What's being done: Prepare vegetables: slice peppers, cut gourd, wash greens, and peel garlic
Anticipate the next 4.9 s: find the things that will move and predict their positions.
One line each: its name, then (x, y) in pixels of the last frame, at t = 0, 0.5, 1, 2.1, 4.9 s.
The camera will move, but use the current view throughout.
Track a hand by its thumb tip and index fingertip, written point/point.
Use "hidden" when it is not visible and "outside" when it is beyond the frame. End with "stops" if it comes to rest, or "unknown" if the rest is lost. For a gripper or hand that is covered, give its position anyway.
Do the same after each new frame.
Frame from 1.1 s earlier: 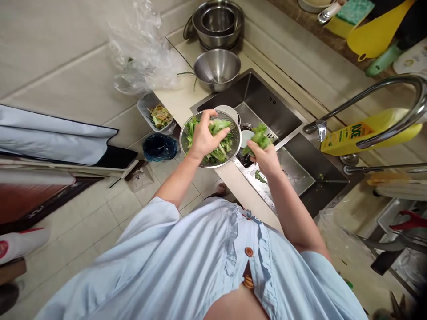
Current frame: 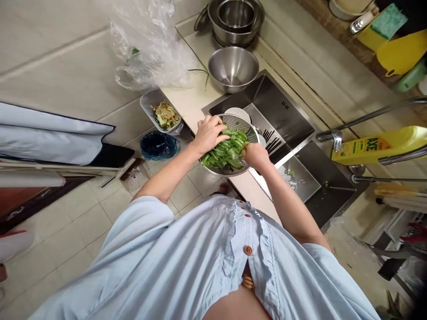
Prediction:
bunch of leafy greens: (230, 145) (228, 151) (227, 141) (225, 153) hidden
steel colander of greens: (229, 145) (229, 145) (229, 145) (229, 145) (289, 175)
left hand: (227, 135)/(228, 131) (241, 135)/(237, 141) (229, 158)/(227, 155) (231, 136)/(228, 141) (270, 186)/(270, 179)
right hand: (244, 151)/(243, 154) (238, 134)/(243, 147) (239, 158)/(238, 157) (236, 141)/(239, 142) (340, 189)/(332, 184)

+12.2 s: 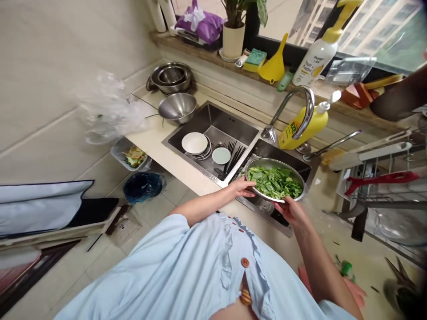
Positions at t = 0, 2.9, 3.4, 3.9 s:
steel colander of greens: (275, 180) (266, 173) (264, 168) (249, 164)
right hand: (281, 201)/(279, 196) (265, 193)/(268, 191) (262, 189)/(265, 186) (248, 200)/(250, 198)

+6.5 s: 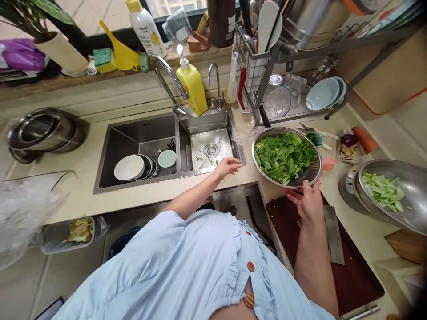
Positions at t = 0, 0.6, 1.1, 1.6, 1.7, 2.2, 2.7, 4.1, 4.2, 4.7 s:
black-handled cleaver: (333, 236) (333, 236) (333, 236) (333, 236) (327, 237) (327, 242) outside outside (304, 265) (306, 273)
peeled garlic cloves: (308, 233) (308, 233) (308, 233) (308, 233) (308, 233) (315, 240) (338, 280) (399, 317) stops
left hand: (240, 165)/(240, 162) (216, 164)/(217, 160) (210, 152)/(209, 153) (279, 138)/(284, 136) (283, 136)/(286, 133) (304, 239)/(314, 236) (327, 268)/(328, 267) (300, 227)/(306, 226) (301, 227)/(305, 226) (311, 232)/(317, 229)
right hand: (302, 180)/(306, 177) (285, 199)/(293, 197) (268, 216)/(270, 216) (314, 266)/(319, 265) (328, 282)/(339, 280) (319, 278)/(320, 279) outside (295, 308)/(300, 310) (282, 295)/(287, 295) (281, 300)/(289, 300)

